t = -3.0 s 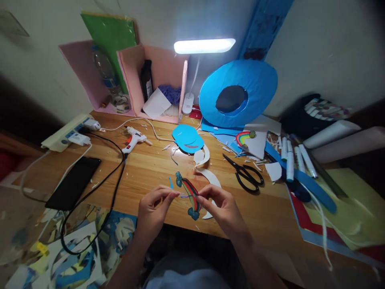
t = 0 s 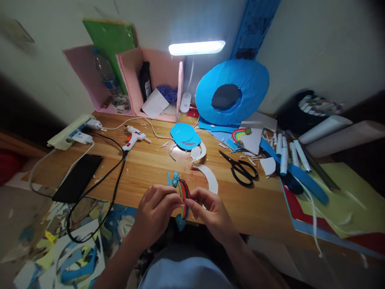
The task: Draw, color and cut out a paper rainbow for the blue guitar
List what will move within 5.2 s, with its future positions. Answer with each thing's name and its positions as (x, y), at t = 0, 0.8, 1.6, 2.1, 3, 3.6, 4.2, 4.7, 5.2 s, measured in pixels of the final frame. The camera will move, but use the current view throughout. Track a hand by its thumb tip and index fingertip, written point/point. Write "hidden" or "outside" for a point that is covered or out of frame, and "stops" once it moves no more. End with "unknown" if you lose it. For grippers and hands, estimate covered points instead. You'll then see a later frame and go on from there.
paper rainbow with blue clouds on a string: (183, 195) (196, 186) (218, 193) (218, 191) (206, 188) (214, 177) (213, 166) stops
left hand: (179, 201)/(182, 203) (114, 237)/(113, 212) (208, 197)/(207, 207) (219, 188)/(217, 186) (206, 184)/(203, 195) (212, 186)/(213, 189) (208, 189)/(207, 193) stops
right hand: (185, 201)/(185, 205) (198, 190)/(196, 195) (224, 187)/(218, 187) (219, 184)/(218, 184) (214, 180)/(211, 174) (221, 158)/(219, 152) (225, 152)/(223, 145) stops

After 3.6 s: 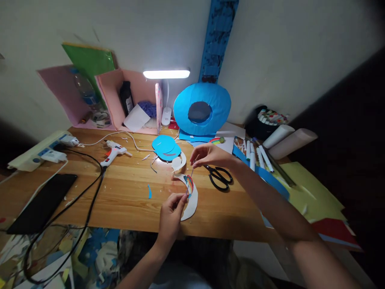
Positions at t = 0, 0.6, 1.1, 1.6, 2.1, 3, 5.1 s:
paper rainbow with blue clouds on a string: (189, 186) (188, 176) (186, 176) (186, 176) (190, 175) (189, 175) (196, 129)
left hand: (188, 195)/(190, 198) (185, 198)/(185, 203) (185, 198)/(184, 203) (185, 197)/(185, 202) (182, 197)/(183, 201) (183, 199)/(181, 203) (190, 132)/(184, 124)
right hand: (193, 168)/(192, 162) (195, 162)/(193, 156) (195, 161)/(193, 155) (195, 160)/(194, 154) (193, 160)/(192, 154) (191, 160)/(190, 156) unknown

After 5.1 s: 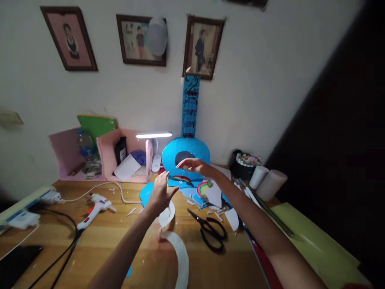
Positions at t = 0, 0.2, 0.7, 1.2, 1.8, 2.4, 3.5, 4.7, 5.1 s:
paper rainbow with blue clouds on a string: (182, 180) (187, 167) (187, 161) (186, 159) (185, 160) (185, 162) stops
left hand: (176, 184)/(172, 175) (180, 168)/(178, 163) (182, 159)/(181, 158) (182, 160)/(181, 159) (180, 160)/(179, 160) (186, 167)/(184, 166) (189, 171)/(187, 169) stops

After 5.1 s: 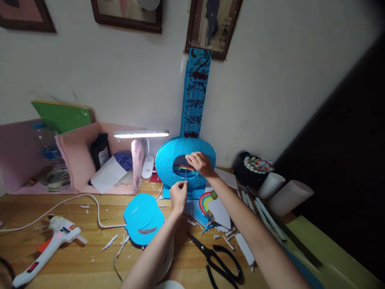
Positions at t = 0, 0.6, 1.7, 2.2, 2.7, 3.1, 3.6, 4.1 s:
paper rainbow with blue clouds on a string: (187, 169) (189, 170) outside outside outside outside (179, 288) (173, 282)
right hand: (186, 160)/(186, 156) (192, 158)/(191, 157) outside outside/(272, 280) (202, 287)/(199, 268) outside/(186, 273) (186, 269)/(186, 256) (186, 250)/(186, 242)

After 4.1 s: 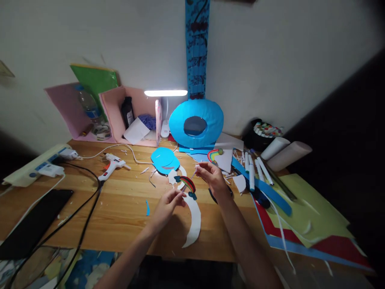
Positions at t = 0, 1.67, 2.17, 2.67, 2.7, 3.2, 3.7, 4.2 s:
paper rainbow with blue clouds on a string: (187, 184) (183, 192) (184, 194) (200, 158) (200, 154) (199, 124) (197, 129) (206, 149)
left hand: (184, 194)/(185, 197) (164, 196)/(163, 203) (196, 177)/(195, 173) (205, 146)/(203, 145) (206, 142)/(204, 141) (201, 119)/(199, 119) (201, 123)/(199, 125) (208, 148)/(207, 149)

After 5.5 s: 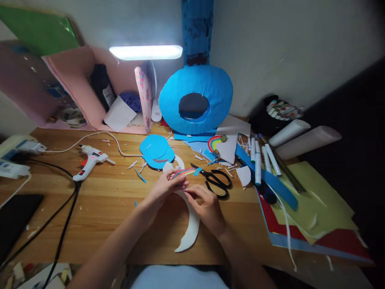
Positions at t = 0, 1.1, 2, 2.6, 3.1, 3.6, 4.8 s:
paper rainbow with blue clouds on a string: (186, 173) (176, 190) (174, 193) (176, 187) (178, 196) (182, 199) (182, 201)
left hand: (185, 174)/(186, 172) (181, 196)/(183, 202) (179, 200)/(183, 198) (178, 190)/(178, 194) (184, 197)/(183, 199) (179, 202)/(180, 202) (180, 204)/(183, 206)
right hand: (188, 193)/(184, 194) (180, 204)/(180, 208) (186, 199)/(182, 201) (185, 200)/(183, 203) (185, 202)/(185, 205) (184, 201)/(182, 203) (182, 204)/(181, 197)

